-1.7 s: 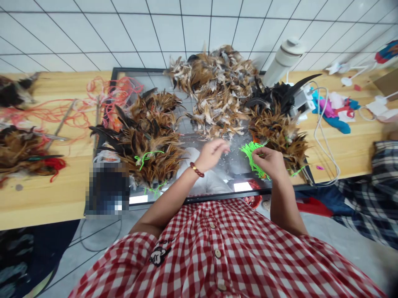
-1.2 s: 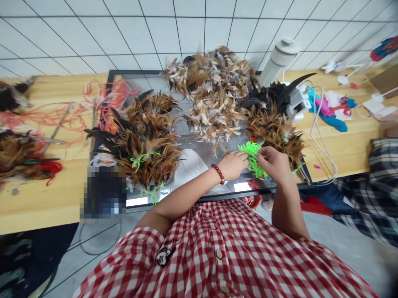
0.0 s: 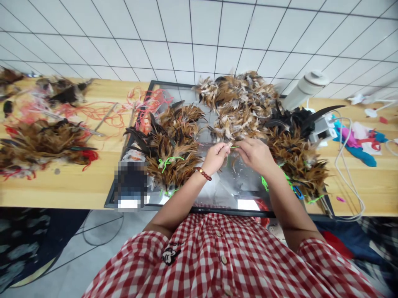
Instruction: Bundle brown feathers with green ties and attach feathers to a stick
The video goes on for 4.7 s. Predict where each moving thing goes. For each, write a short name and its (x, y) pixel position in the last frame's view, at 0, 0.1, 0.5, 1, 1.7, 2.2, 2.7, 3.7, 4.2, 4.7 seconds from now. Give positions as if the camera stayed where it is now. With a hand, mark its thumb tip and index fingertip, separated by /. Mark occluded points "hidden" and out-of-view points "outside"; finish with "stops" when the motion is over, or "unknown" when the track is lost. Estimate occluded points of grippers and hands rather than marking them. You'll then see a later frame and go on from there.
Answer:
brown feather bundle: (230, 152) (228, 153) (237, 163) (231, 153) (230, 153) (239, 176) (233, 157) (232, 159) (233, 151) (232, 158)
green tie: (235, 147) (233, 150) (237, 158) hidden hidden hidden (234, 151) (235, 144) (233, 149) (237, 161)
left hand: (229, 146)/(228, 154) (225, 147)/(226, 155) (240, 161)/(238, 169) (229, 153)/(230, 159) (230, 151)/(230, 158) (240, 177)/(236, 182) (235, 152)/(233, 161) (235, 151)/(232, 151) (237, 146)/(236, 146) (234, 146)/(228, 149)
right hand: (237, 148)/(234, 147) (238, 151)/(237, 151) (231, 151)/(232, 156) (234, 161)/(233, 164) (232, 158)/(230, 161) (233, 170)/(234, 172) (234, 152)/(236, 156) (238, 152)/(234, 150) (240, 155)/(234, 154) (236, 158)/(232, 158)

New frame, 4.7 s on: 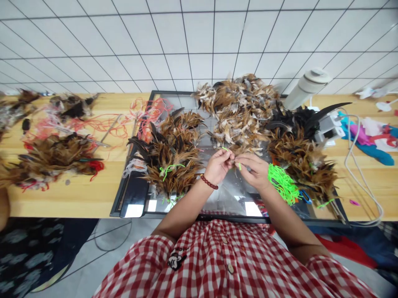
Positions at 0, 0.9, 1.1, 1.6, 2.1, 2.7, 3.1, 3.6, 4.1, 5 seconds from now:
brown feather bundle: (233, 162) (237, 170) (234, 169) (235, 163) (233, 167) (233, 165) (234, 165) (233, 169) (235, 173) (224, 171)
green tie: (238, 166) (238, 165) (234, 160) (233, 156) (232, 161) (233, 162) (233, 160) (232, 157) (234, 161) (229, 167)
left hand: (234, 150)/(229, 153) (242, 165)/(236, 173) (238, 160)/(235, 167) (238, 159)/(235, 156) (238, 160)/(232, 157) (232, 155)/(234, 157) (233, 158)/(237, 159) (232, 156)/(233, 155) (235, 157)/(234, 155) (233, 155)/(221, 152)
right hand: (237, 162)/(232, 163) (237, 156)/(235, 158) (236, 157)/(234, 156) (240, 158)/(239, 161) (236, 161)/(236, 162) (234, 165)/(234, 158) (233, 161)/(233, 152) (236, 158)/(232, 155) (236, 159)/(237, 160) (229, 174)/(236, 180)

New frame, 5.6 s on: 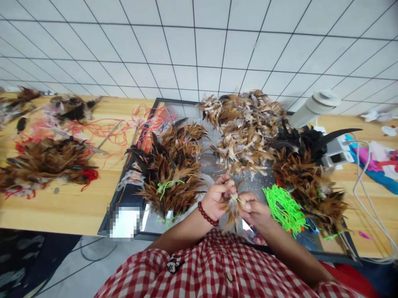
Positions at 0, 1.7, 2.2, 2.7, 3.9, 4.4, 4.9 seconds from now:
brown feather bundle: (233, 209) (260, 198) (193, 175) (182, 179) stops
green tie: (238, 199) (263, 224) (188, 201) (175, 197) stops
small bunch of brown feathers: hidden hidden hidden hidden (213, 151) (212, 154) (222, 153)
right hand: (243, 207)/(249, 212) (260, 208)/(263, 215) (187, 188)/(196, 195) (234, 183)/(233, 178) (228, 165)/(227, 165) (224, 151)/(223, 152) (235, 147)/(238, 147)

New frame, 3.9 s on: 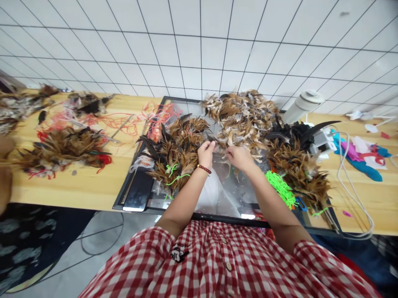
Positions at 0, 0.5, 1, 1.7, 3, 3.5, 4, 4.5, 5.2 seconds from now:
small bunch of brown feathers: (215, 141) (214, 143) (222, 142) (222, 142) (224, 145) (218, 140) (211, 137) (211, 137) (215, 140)
left hand: (217, 141)/(214, 146) (215, 141)/(210, 144) (223, 143)/(219, 147) (226, 146)/(224, 149) (228, 146)/(225, 149) (224, 142)/(222, 145) (215, 138)/(214, 143) (215, 139)/(214, 142) (220, 141)/(219, 145)
right hand: (228, 154)/(226, 155) (224, 142)/(223, 143) (233, 135)/(236, 137) (231, 135)/(235, 137) (222, 145)/(227, 146) (218, 146)/(223, 149) (230, 141)/(230, 142) (236, 136)/(234, 137) (239, 142)/(233, 145)

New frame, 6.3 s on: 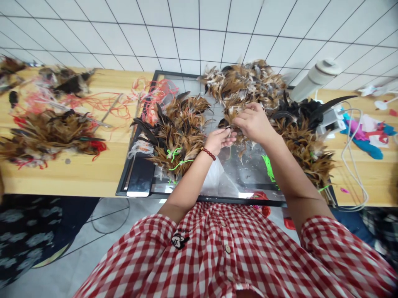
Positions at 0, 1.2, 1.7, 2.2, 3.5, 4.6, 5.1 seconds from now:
small bunch of brown feathers: (226, 127) (228, 127) (228, 126) (216, 120) (226, 123) (222, 125) (224, 126)
left hand: (232, 129)/(233, 132) (235, 133)/(235, 135) (232, 130)/(230, 132) (218, 124)/(220, 124) (232, 129)/(229, 134) (228, 130)/(227, 131) (229, 131)/(228, 132)
right hand: (237, 121)/(233, 126) (234, 127)/(231, 126) (235, 133)/(233, 117) (229, 118)/(230, 117) (233, 122)/(235, 121) (232, 122)/(230, 120) (228, 130)/(230, 129)

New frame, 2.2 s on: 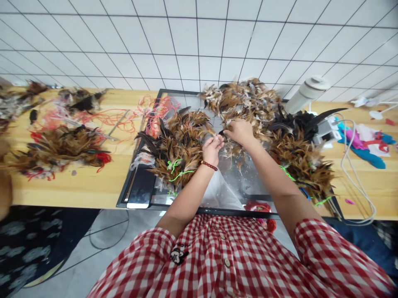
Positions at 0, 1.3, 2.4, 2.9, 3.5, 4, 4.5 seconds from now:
small bunch of brown feathers: (215, 132) (225, 136) (221, 137) (222, 138) (231, 136) (232, 137) (213, 131)
left hand: (217, 136)/(218, 137) (230, 141)/(227, 146) (227, 141)/(226, 143) (227, 143)/(226, 144) (240, 148)/(235, 152) (237, 147)/(235, 150) (220, 135)/(219, 139)
right hand: (227, 130)/(229, 130) (230, 134)/(233, 133) (230, 134)/(228, 132) (227, 142)/(228, 140) (232, 147)/(233, 146) (228, 145)/(232, 144) (240, 132)/(240, 127)

